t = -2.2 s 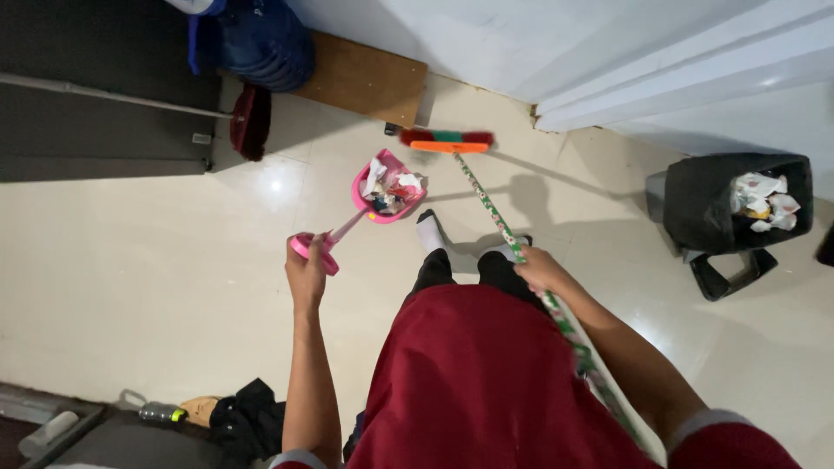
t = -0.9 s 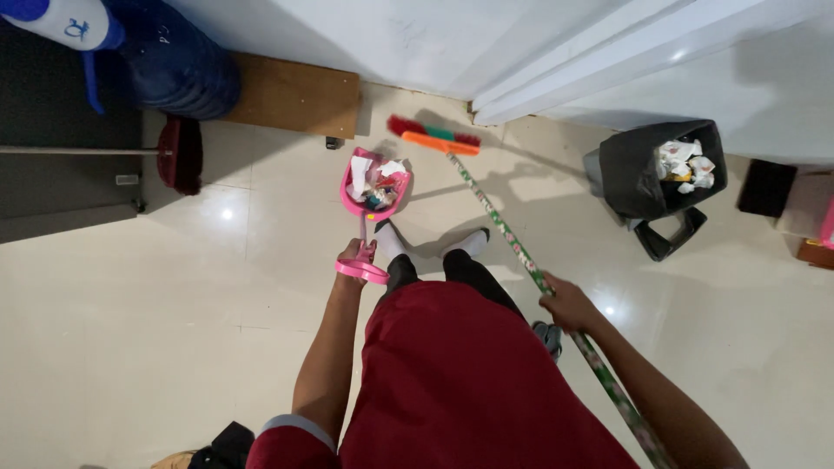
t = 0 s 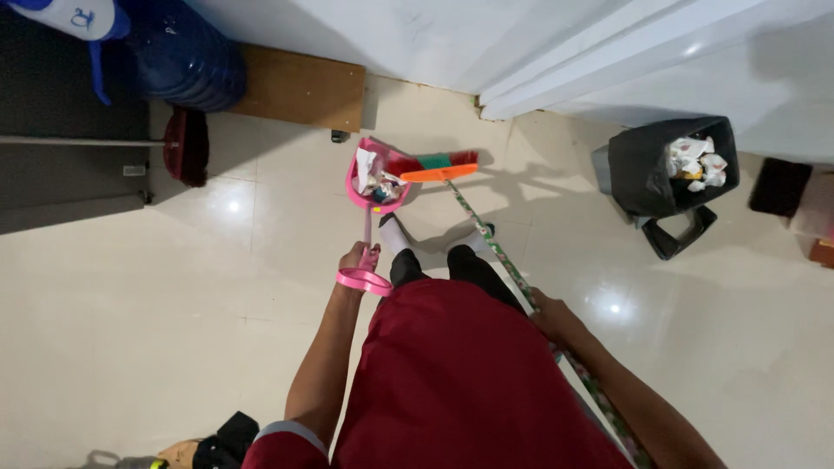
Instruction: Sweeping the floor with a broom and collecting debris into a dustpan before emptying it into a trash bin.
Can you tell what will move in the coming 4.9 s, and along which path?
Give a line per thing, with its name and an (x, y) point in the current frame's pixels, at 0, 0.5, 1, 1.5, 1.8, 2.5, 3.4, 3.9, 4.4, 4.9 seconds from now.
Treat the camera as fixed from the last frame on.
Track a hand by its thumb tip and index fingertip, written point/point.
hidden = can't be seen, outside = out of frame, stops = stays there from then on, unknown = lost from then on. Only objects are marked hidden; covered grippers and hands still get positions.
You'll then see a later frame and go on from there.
broom with orange head and green floral handle: (442, 172) (553, 161) (682, 163) (724, 164) (731, 154) (765, 167) outside outside outside outside
pink long-handled dustpan: (377, 190) (493, 170) (672, 177) (719, 177) (739, 165) (761, 187) outside outside outside outside
pile of crumpled tissue and debris: (378, 179) (501, 151) (700, 160) (750, 153) (779, 137) (800, 161) outside outside outside outside
left hand: (367, 241)/(373, 246) (467, 240)/(471, 244) (589, 248)/(594, 254) (648, 242)/(642, 241) (673, 244)/(660, 245) (722, 289)/(703, 278) (826, 383)/(806, 362) outside outside outside
right hand: (531, 313)/(526, 288) (669, 368)/(671, 330) (786, 412)/(790, 375) outside outside outside outside outside outside outside

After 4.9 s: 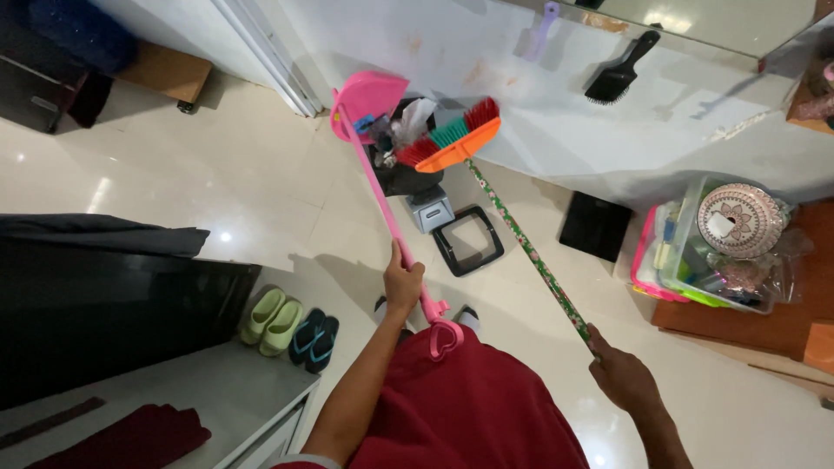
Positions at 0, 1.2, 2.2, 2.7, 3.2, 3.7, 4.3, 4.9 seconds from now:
broom with orange head and green floral handle: (460, 150) (444, 102) (451, 146) (457, 156) (478, 144) (475, 111) (428, 101) (244, 112)
pink long-handled dustpan: (361, 112) (321, 80) (319, 114) (375, 134) (382, 134) (352, 108) (287, 90) (259, 241)
left hand: (418, 264)/(392, 238) (371, 264)/(346, 233) (343, 286)/(325, 254) (399, 275)/(382, 244) (412, 274)/(394, 245) (395, 269)/(372, 239) (348, 266)/(319, 237) (258, 297)/(262, 296)
right hand: (594, 364)/(591, 322) (557, 369)/(556, 337) (550, 354)/(553, 322) (547, 352)/(550, 318) (584, 391)/(591, 352) (583, 392)/(589, 358) (558, 381)/(560, 349) (425, 274)/(420, 248)

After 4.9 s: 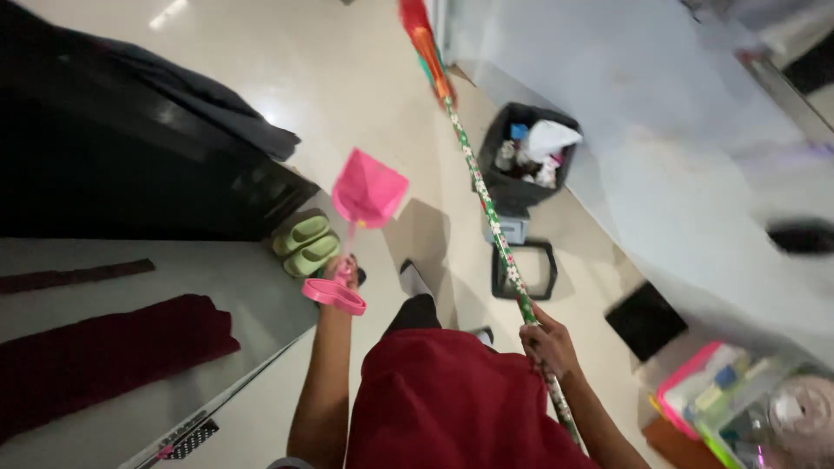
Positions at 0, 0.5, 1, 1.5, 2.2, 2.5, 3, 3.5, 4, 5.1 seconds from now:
broom with orange head and green floral handle: (437, 72) (372, 98) outside outside outside outside outside outside outside outside
pink long-handled dustpan: (366, 195) (338, 168) (317, 75) (303, 4) outside outside outside outside stops
left hand: (341, 250)/(344, 250) (311, 203)/(315, 208) (276, 108)/(285, 111) (250, 43)/(263, 39) (176, 5)/(200, 13) (198, 7)/(208, 20) outside/(214, 6) outside outside outside
right hand: (527, 331)/(528, 298) (448, 231)/(454, 234) (360, 74)/(366, 77) (381, 12)/(385, 22) (448, 28)/(452, 32) (406, 4)/(410, 9) (445, 68)/(448, 74) (416, 36)/(413, 51) (399, 13)/(400, 25) outside

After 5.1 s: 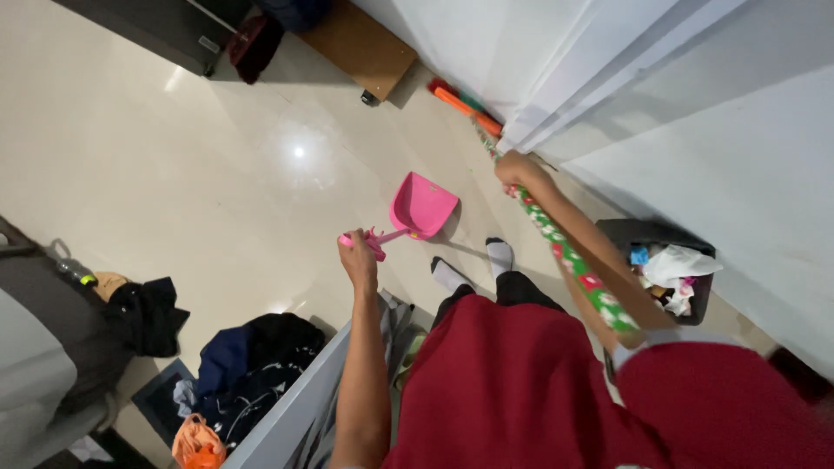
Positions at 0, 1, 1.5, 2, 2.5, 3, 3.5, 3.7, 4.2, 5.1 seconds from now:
broom with orange head and green floral handle: (469, 112) (438, 158) (478, 182) (576, 211) (584, 249) (538, 181) (494, 199) (530, 175) (458, 192) (438, 147)
pink long-handled dustpan: (421, 208) (427, 206) (431, 202) (439, 203) (438, 204) (435, 198) (433, 202) (431, 201) (432, 207) (429, 215)
left hand: (358, 230)/(361, 235) (354, 226)/(359, 228) (356, 224)/(360, 225) (370, 214)/(375, 216) (371, 219)/(374, 220) (373, 217)/(377, 217) (375, 212)/(378, 214) (377, 215)/(381, 216) (380, 218)/(383, 220) (341, 254)/(347, 253)
right hand: (507, 195)/(513, 200) (502, 234)/(504, 236) (570, 262)/(560, 256) (615, 264)/(617, 277) (620, 255)/(629, 265) (546, 227)/(548, 228) (567, 251)/(573, 257) (562, 244)/(571, 251) (537, 246)/(539, 246) (533, 224)/(522, 206)

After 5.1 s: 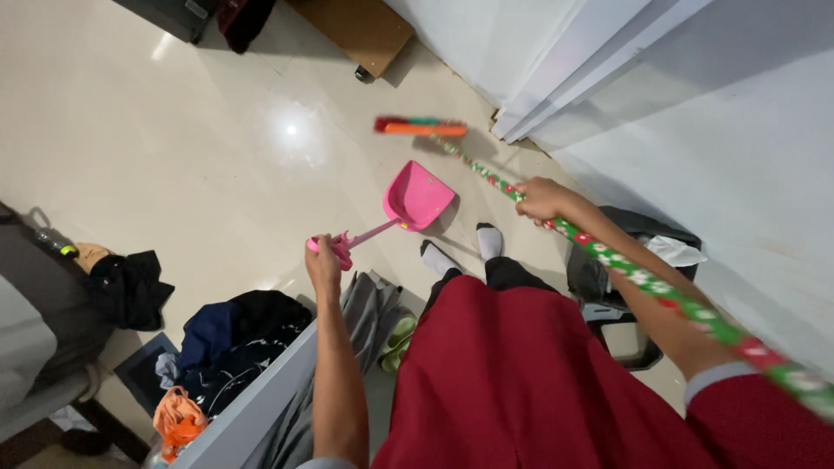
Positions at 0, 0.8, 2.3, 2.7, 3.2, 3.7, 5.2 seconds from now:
broom with orange head and green floral handle: (427, 130) (458, 132) (391, 190) (397, 124) (377, 188) (450, 151) (452, 155)
pink long-handled dustpan: (416, 199) (405, 214) (384, 228) (379, 232) (380, 229) (384, 219) (378, 220)
left hand: (324, 236)/(330, 235) (319, 245)/(327, 247) (309, 266)/(311, 265) (303, 288)/(309, 287) (295, 276)/(301, 276) (308, 250)/(314, 251) (301, 253)/(306, 253)
right hand: (519, 213)/(509, 194) (533, 227)/(527, 210) (500, 235)/(505, 237) (468, 213)/(472, 212) (511, 278)/(498, 255) (511, 251)/(508, 241) (504, 259)/(506, 252)

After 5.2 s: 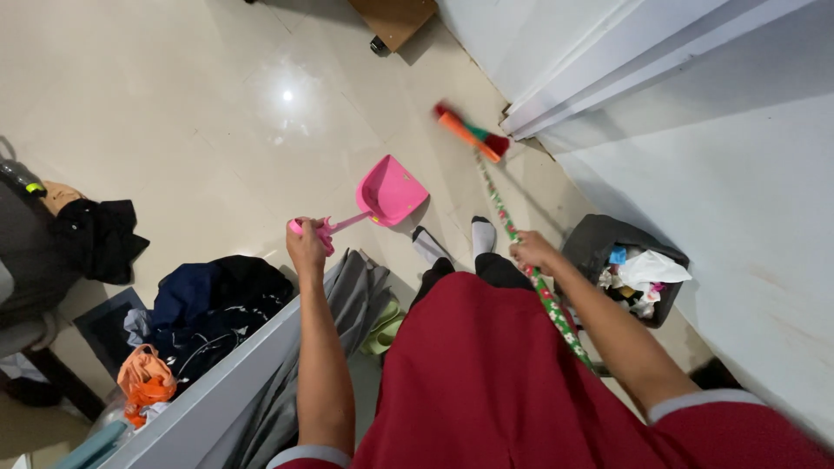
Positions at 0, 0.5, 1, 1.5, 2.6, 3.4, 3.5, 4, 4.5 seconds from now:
broom with orange head and green floral handle: (470, 138) (374, 131) (449, 124) (380, 97) (388, 98) (316, 150) (304, 159) (379, 244) (356, 214)
pink long-handled dustpan: (390, 194) (390, 192) (381, 193) (377, 190) (386, 211) (391, 236) (391, 252) (405, 302) (399, 321)
left hand: (306, 218)/(311, 219) (300, 221)/(304, 223) (296, 221)/(300, 222) (287, 246)/(293, 246) (296, 278)/(308, 281) (346, 337)/(354, 330) (353, 360)/(371, 348) (383, 388)/(404, 375) (383, 399)/(404, 385)
right hand: (509, 251)/(510, 244) (485, 270)/(475, 241) (507, 248)/(503, 227) (471, 212)/(467, 194) (502, 219)/(498, 204) (480, 215)/(464, 195) (454, 213)/(440, 198) (546, 235)/(533, 226) (549, 252)/(534, 233)

